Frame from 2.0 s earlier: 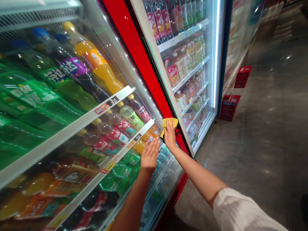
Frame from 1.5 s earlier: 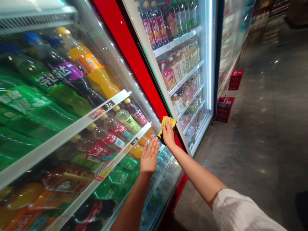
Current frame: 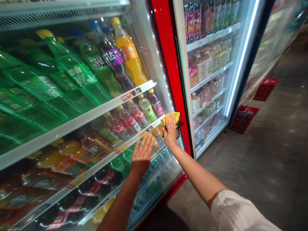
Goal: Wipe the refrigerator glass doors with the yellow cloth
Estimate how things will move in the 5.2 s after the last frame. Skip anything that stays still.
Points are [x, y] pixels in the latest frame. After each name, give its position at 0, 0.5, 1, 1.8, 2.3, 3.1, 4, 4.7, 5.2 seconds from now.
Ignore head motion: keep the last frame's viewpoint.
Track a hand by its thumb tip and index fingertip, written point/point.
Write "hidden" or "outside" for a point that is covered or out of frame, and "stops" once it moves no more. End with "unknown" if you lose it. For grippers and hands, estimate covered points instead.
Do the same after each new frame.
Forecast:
yellow cloth with black backing: [171, 121] [169, 122] [162, 133] [132, 155] [119, 163] [111, 184] [74, 210] outside outside
left hand: [148, 151]/[155, 139] [133, 166]/[140, 152] [122, 183]/[127, 164] [108, 198]/[114, 178] [92, 213]/[96, 189] outside/[62, 227] outside outside outside
right hand: [168, 131]/[166, 116] [167, 132]/[164, 115] [161, 144]/[155, 128] [135, 165]/[117, 158] [121, 174]/[101, 168] [114, 194]/[92, 197] [75, 223]/[48, 219] outside outside

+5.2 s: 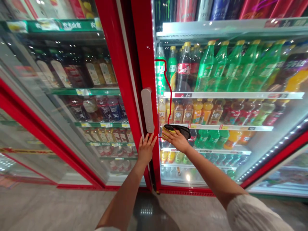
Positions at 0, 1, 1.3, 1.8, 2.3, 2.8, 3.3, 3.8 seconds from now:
yellow cloth with black backing: [175, 133] [162, 130] [158, 129] [153, 101] [155, 103] [157, 127] [155, 109] [149, 91]
left hand: [150, 149]/[157, 137] [146, 152]/[147, 137] [145, 152]/[146, 137] [146, 132]/[145, 115] [142, 131]/[145, 116] [143, 150]/[149, 137] [142, 135]/[147, 121] [141, 118]/[145, 102]
right hand: [168, 140]/[160, 137] [160, 138]/[151, 136] [155, 137]/[149, 136] [150, 110]/[139, 108] [151, 114]/[140, 111] [154, 137]/[145, 134] [152, 119]/[141, 116] [145, 98]/[137, 95]

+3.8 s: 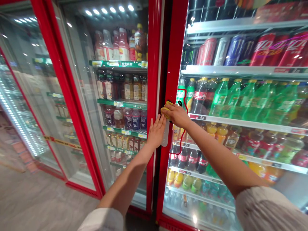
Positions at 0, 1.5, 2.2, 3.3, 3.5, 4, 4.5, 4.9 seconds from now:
yellow cloth with black backing: [171, 109] [169, 133] [176, 129] [184, 141] [176, 141] [181, 141] [191, 143] [211, 147]
left hand: [160, 130]/[166, 117] [169, 137]/[167, 127] [172, 134]/[176, 124] [187, 150]/[189, 140] [181, 147]/[178, 138] [186, 148]/[185, 139] [192, 149]/[197, 143] [212, 155]/[219, 150]
right hand: [167, 114]/[161, 111] [198, 135]/[193, 135] [221, 146]/[214, 145] [210, 154]/[203, 144] [207, 154]/[200, 146] [221, 158]/[210, 151] [236, 160]/[225, 152] [248, 163]/[237, 153]

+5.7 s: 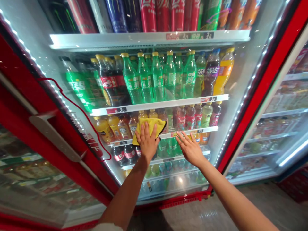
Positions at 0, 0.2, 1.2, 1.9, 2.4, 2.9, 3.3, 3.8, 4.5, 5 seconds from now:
yellow cloth with black backing: [149, 130] [158, 135] [161, 129] [177, 131] [183, 124] [195, 121] [191, 129] [194, 130] [213, 119] [226, 116]
left hand: [156, 139]/[155, 128] [163, 143]/[167, 133] [172, 131]/[164, 122] [184, 139]/[184, 128] [190, 131]/[190, 118] [201, 129]/[203, 116] [198, 134]/[198, 123] [198, 136]/[204, 125] [217, 127]/[226, 116] [228, 124]/[240, 113]
right hand: [183, 146]/[175, 137] [182, 147]/[175, 138] [197, 143]/[189, 132] [210, 138]/[201, 133] [215, 138]/[206, 134] [225, 136]/[215, 131] [234, 136]/[223, 130] [235, 135]/[224, 129] [246, 133]/[234, 124] [250, 132]/[239, 122]

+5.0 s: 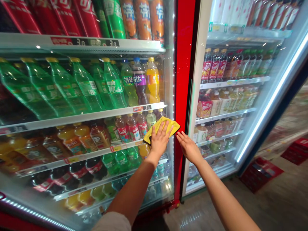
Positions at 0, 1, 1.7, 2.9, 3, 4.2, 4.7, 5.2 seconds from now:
yellow cloth with black backing: [162, 130] [167, 136] [168, 102] [169, 122] [170, 121] [145, 125] [133, 130] [119, 132]
left hand: [165, 138]/[172, 127] [171, 141]/[178, 133] [174, 112]/[182, 97] [174, 130]/[182, 118] [173, 129]/[182, 117] [154, 131]/[157, 116] [144, 135]/[142, 121] [133, 133]/[124, 120]
right hand: [184, 145]/[175, 136] [185, 151]/[179, 134] [185, 115]/[180, 98] [186, 132]/[180, 119] [188, 132]/[182, 120] [179, 134]/[172, 120] [171, 138]/[162, 125] [159, 133]/[153, 121]

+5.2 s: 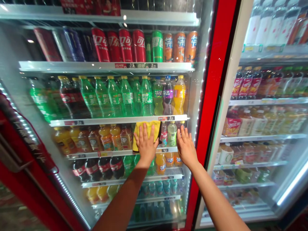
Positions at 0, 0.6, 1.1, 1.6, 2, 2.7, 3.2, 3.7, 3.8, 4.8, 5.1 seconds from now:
yellow cloth with black backing: [147, 135] [138, 139] [127, 140] [111, 141] [100, 127] [88, 148] [73, 144] [53, 146] [59, 152] [25, 156] [20, 150]
left hand: [157, 138]/[153, 125] [149, 143]/[145, 129] [139, 143]/[132, 130] [125, 143]/[117, 130] [114, 130]/[105, 117] [100, 148]/[90, 137] [86, 146]/[76, 134] [68, 146]/[58, 134] [74, 152]/[67, 139] [46, 154]/[26, 142] [43, 148]/[19, 138]
right hand: [182, 143]/[178, 130] [172, 143]/[169, 130] [161, 145]/[156, 130] [148, 147]/[141, 133] [147, 148]/[141, 134] [134, 152]/[125, 136] [118, 156]/[104, 142] [105, 158]/[89, 144] [103, 158]/[86, 145] [78, 164]/[55, 153] [74, 162]/[50, 151]

